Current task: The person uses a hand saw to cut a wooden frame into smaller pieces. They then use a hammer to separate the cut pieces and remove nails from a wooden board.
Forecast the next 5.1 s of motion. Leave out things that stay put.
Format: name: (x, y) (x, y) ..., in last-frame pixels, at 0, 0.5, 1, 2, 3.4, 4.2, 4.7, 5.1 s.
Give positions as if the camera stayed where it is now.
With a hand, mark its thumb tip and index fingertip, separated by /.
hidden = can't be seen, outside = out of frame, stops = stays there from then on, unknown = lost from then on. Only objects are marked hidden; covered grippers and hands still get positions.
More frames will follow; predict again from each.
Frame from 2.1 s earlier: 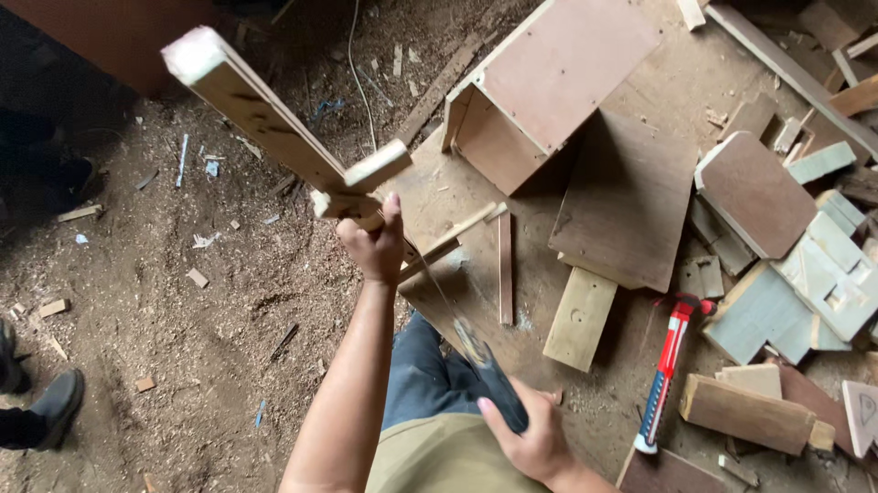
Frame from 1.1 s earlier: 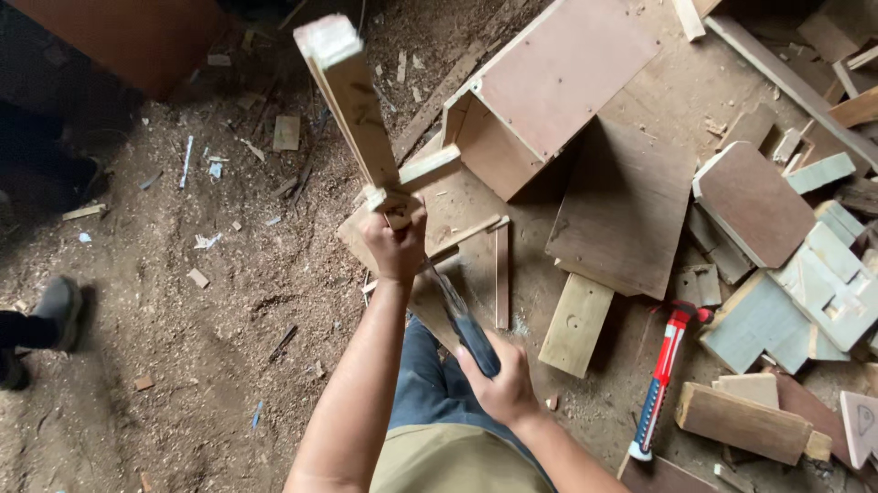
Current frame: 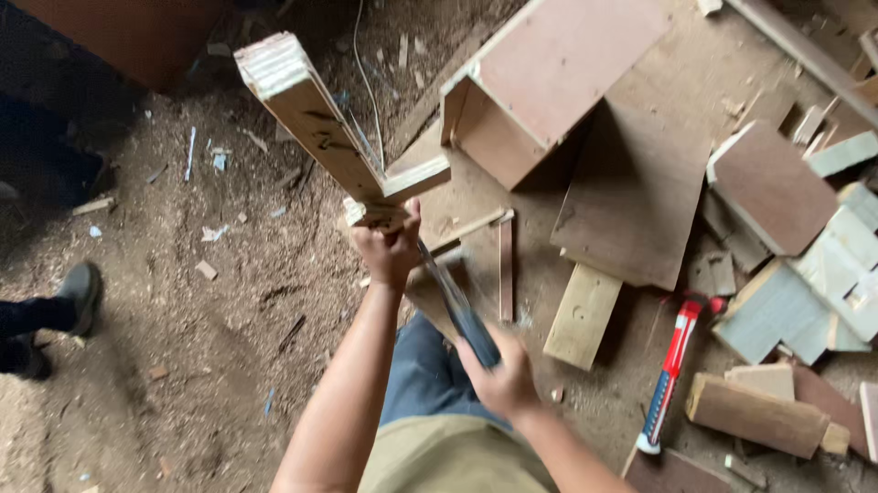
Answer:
hand saw with dark handle: (442, 279) (467, 333) (453, 311) (487, 349) (444, 272) (449, 275) (443, 263) (467, 320)
long wooden frame with crosspieces: (381, 216) (354, 203) (372, 197) (357, 183) (371, 182) (376, 207) (384, 203) (370, 194)
left hand: (412, 204)/(404, 210) (383, 185)/(380, 204) (399, 186)/(393, 194) (389, 176)/(384, 188) (407, 175)/(401, 179) (409, 176)/(400, 187) (418, 182)/(412, 194) (402, 173)/(398, 185)
right hand: (463, 341)/(466, 336) (511, 428)/(511, 403) (483, 392)/(486, 389) (537, 453)/(534, 420) (475, 346)/(483, 346) (473, 352)/(478, 348) (461, 331)/(468, 332) (506, 408)/(508, 383)

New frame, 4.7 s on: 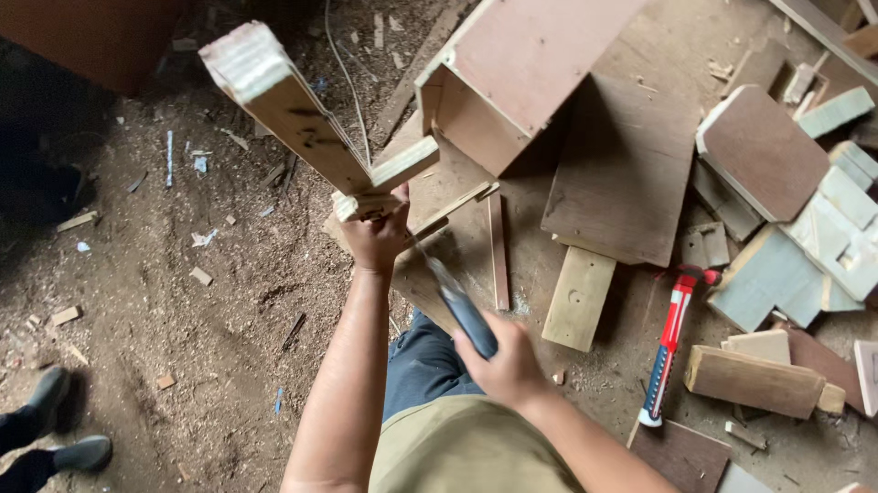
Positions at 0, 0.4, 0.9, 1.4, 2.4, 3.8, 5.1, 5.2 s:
hand saw with dark handle: (434, 268) (461, 324) (430, 275) (430, 268) (448, 299) (421, 258) (431, 260) (436, 273)
long wooden frame with crosspieces: (370, 211) (355, 202) (352, 201) (355, 204) (371, 184) (344, 190) (379, 203) (382, 195)
left hand: (403, 187)/(398, 200) (386, 179)/(383, 192) (385, 177)/(380, 192) (385, 181)/(387, 199) (406, 171)/(400, 185) (380, 182)/(376, 204) (404, 186)/(403, 201) (405, 184)/(401, 201)
right hand: (456, 336)/(463, 336) (506, 411)/(506, 385) (454, 348)/(462, 347) (453, 334)/(460, 330) (479, 378)/(483, 372) (444, 313)/(452, 315) (442, 313)/(448, 311) (456, 343)/(462, 338)

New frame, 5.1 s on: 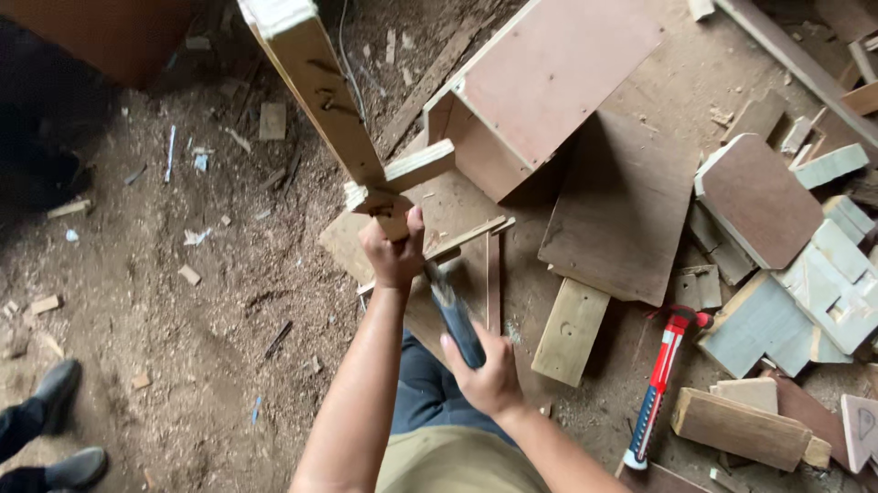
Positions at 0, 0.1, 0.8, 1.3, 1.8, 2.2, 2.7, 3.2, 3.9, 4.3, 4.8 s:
hand saw with dark handle: (438, 281) (442, 294) (457, 335) (447, 275) (448, 304) (461, 332) (446, 298) (449, 256) (454, 314) (469, 339) (473, 351)
long wooden frame with crosspieces: (391, 219) (394, 211) (371, 208) (388, 198) (384, 212) (387, 198) (396, 215) (407, 195) (378, 210) (385, 207) (397, 214)
right hand: (445, 336)/(451, 334) (457, 368)/(463, 363) (483, 421)/(489, 404) (455, 341)/(464, 348) (472, 379)/(474, 362) (482, 424)/(490, 412) (460, 364)/(467, 358) (452, 317)/(459, 323) (470, 393)/(478, 390) (490, 423)/(495, 400) (501, 439)/(507, 418)

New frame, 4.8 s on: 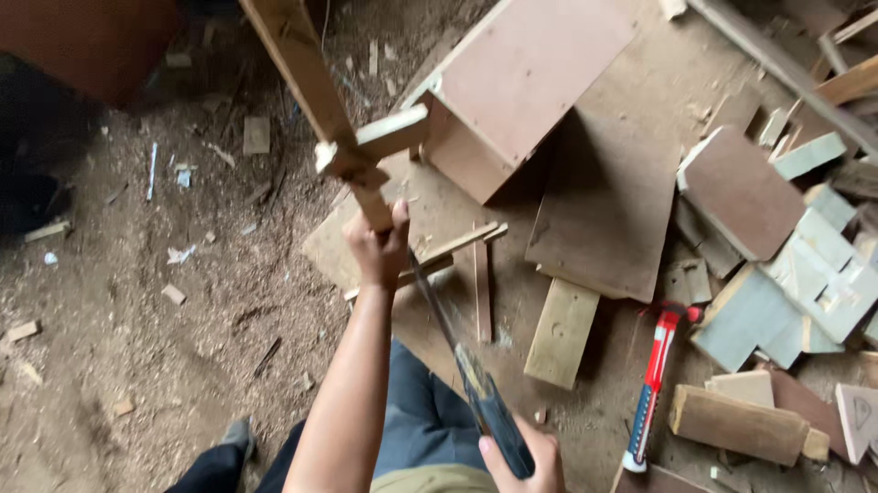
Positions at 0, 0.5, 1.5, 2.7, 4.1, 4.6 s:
hand saw with dark handle: (454, 342) (426, 276) (442, 292) (459, 330) (435, 270) (451, 314)
long wooden frame with crosspieces: (370, 205) (380, 208) (375, 205) (391, 186) (376, 187) (351, 190)
left hand: (404, 193)/(400, 205) (401, 197)/(400, 220) (407, 189)/(404, 215) (423, 190)/(415, 207) (409, 188)/(401, 203) (383, 186)/(383, 212)
right hand: (485, 431)/(491, 409) (436, 345)/(444, 352) (463, 364)/(464, 347) (495, 423)/(497, 406) (459, 343)/(464, 338) (480, 402)/(488, 404)

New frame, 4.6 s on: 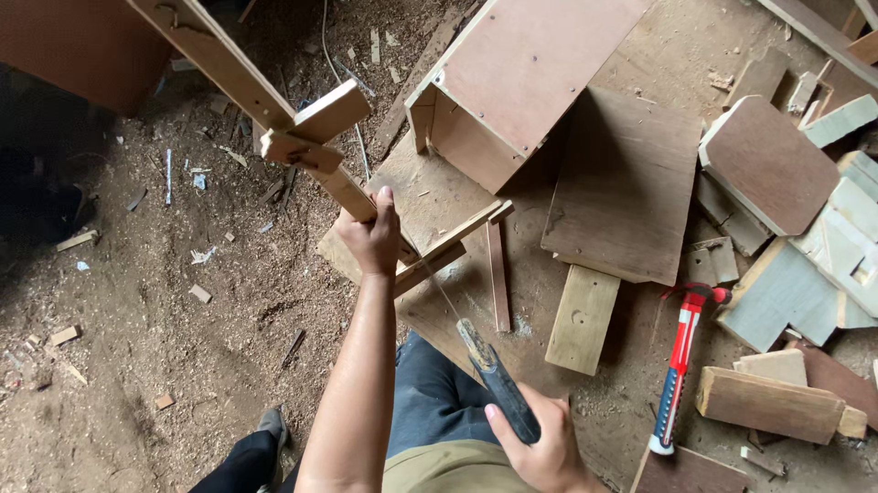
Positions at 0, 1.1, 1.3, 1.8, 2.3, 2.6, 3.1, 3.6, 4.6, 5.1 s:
hand saw with dark handle: (458, 319) (457, 329) (461, 319) (459, 311) (447, 316) (425, 293) (380, 280) (387, 300) (413, 287) (424, 299)
long wooden frame with crosspieces: (351, 197) (331, 229) (325, 233) (322, 245) (325, 244) (321, 255) (289, 272) (289, 223) (306, 204) (328, 207)
left hand: (383, 192)/(385, 217) (346, 220)/(315, 228) (341, 224)/(304, 233) (379, 276)/(368, 252) (377, 282)/(380, 271) (369, 283)/(386, 274) (346, 279)/(360, 262) (334, 265)/(320, 231) (321, 211)/(345, 213) (357, 192)/(365, 211)
right hand: (491, 407)/(499, 408) (512, 408)/(522, 407) (518, 403)/(521, 396) (516, 401)/(522, 396) (502, 413)/(508, 415) (464, 398)/(469, 385) (401, 382)/(413, 375) (414, 390)/(425, 381) (450, 375)/(460, 371) (457, 382)/(470, 385)

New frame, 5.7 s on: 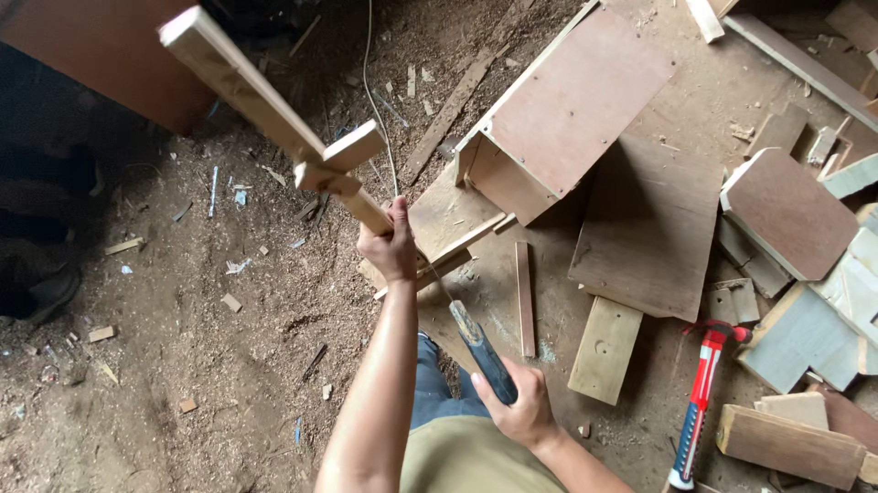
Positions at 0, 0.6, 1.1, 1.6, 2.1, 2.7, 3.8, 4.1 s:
hand saw with dark handle: (453, 301) (458, 307) (459, 325) (434, 293) (445, 335) (432, 320) (433, 319) (424, 323)
long wooden frame with crosspieces: (368, 211) (381, 197) (356, 212) (372, 224) (372, 210) (361, 203) (361, 202) (356, 208)
left hand: (403, 205)/(402, 218) (403, 208)/(402, 209) (379, 200)/(389, 222) (390, 207)/(396, 219) (392, 208)/(396, 219) (383, 198)/(384, 212) (380, 192)/(381, 208) (375, 188)/(377, 198)
right hand: (477, 377)/(491, 384) (488, 379)/(496, 377) (493, 410)/(499, 405) (457, 365)/(465, 363) (468, 422)/(478, 419) (452, 402)/(461, 401) (454, 398)/(463, 386) (443, 401)/(452, 394)

